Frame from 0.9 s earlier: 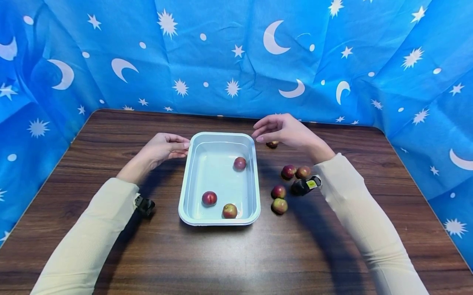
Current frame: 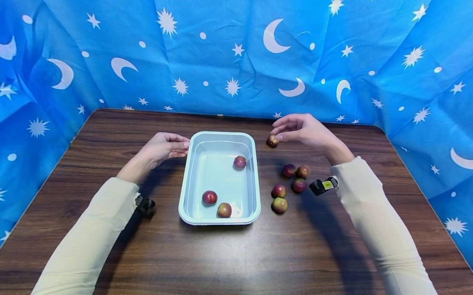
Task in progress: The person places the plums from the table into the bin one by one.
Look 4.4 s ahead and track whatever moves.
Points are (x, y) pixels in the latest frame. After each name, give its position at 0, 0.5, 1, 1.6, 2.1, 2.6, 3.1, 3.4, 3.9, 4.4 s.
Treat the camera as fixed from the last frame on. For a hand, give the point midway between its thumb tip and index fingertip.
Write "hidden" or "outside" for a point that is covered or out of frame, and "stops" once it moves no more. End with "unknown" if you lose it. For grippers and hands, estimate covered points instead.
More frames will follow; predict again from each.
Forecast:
right hand: (272, 131) (287, 134) (300, 142) (306, 154) (305, 160) (305, 165) stops

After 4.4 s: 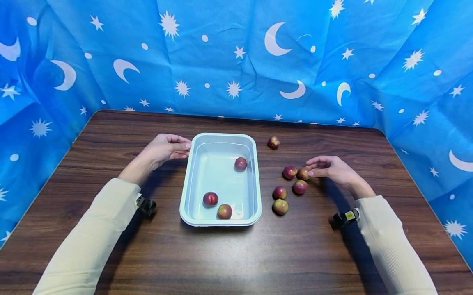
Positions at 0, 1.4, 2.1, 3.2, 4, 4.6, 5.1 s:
orange-red plum: (304, 174) (306, 164) (302, 154) (291, 139) (278, 135) (269, 133) (255, 134)
right hand: (306, 168) (308, 158) (305, 148) (292, 134) (280, 129) (268, 127) (254, 128)

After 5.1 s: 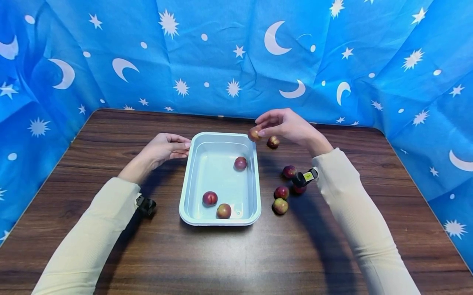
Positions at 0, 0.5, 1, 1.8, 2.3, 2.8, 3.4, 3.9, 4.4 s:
orange-red plum: (255, 134) (245, 140) (242, 147) (227, 198) stops
right hand: (254, 127) (243, 133) (241, 141) (249, 137) (259, 135) (272, 134) (290, 139) (299, 149) (303, 160)

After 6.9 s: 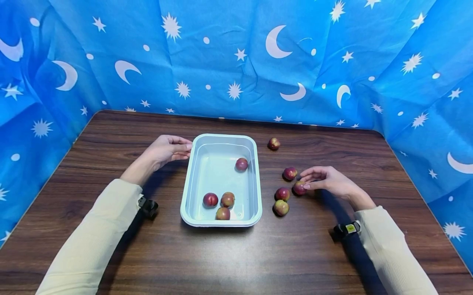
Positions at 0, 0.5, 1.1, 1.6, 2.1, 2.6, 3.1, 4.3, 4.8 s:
red and yellow-green plum: (300, 188) (300, 187) (301, 176) (299, 167) (297, 157) (291, 149) (283, 143) (262, 146) (252, 153)
right hand: (302, 181) (302, 179) (302, 169) (300, 159) (299, 149) (291, 142) (284, 136) (260, 137) (250, 144)

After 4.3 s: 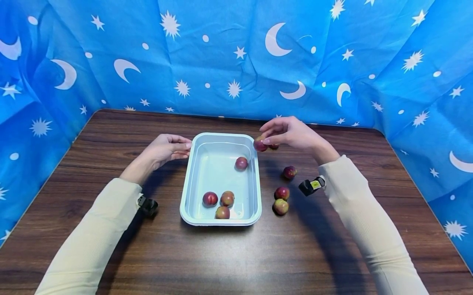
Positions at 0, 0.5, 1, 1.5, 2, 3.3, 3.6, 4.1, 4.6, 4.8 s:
red and yellow-green plum: (261, 144) (252, 151) (235, 186) stops
right hand: (260, 136) (250, 142) (250, 146) (254, 145) (261, 144) (283, 145) (287, 150) (292, 160) (290, 165) (290, 165)

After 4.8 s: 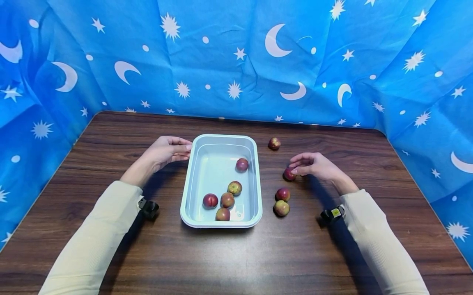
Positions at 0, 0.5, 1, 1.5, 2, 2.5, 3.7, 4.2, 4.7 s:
dark red plum: (290, 175) (290, 175) (290, 174) (290, 174) (291, 171) (292, 166) (291, 147) (284, 142) (274, 139)
right hand: (291, 166) (290, 168) (290, 168) (289, 168) (290, 165) (291, 160) (289, 141) (282, 136) (271, 133)

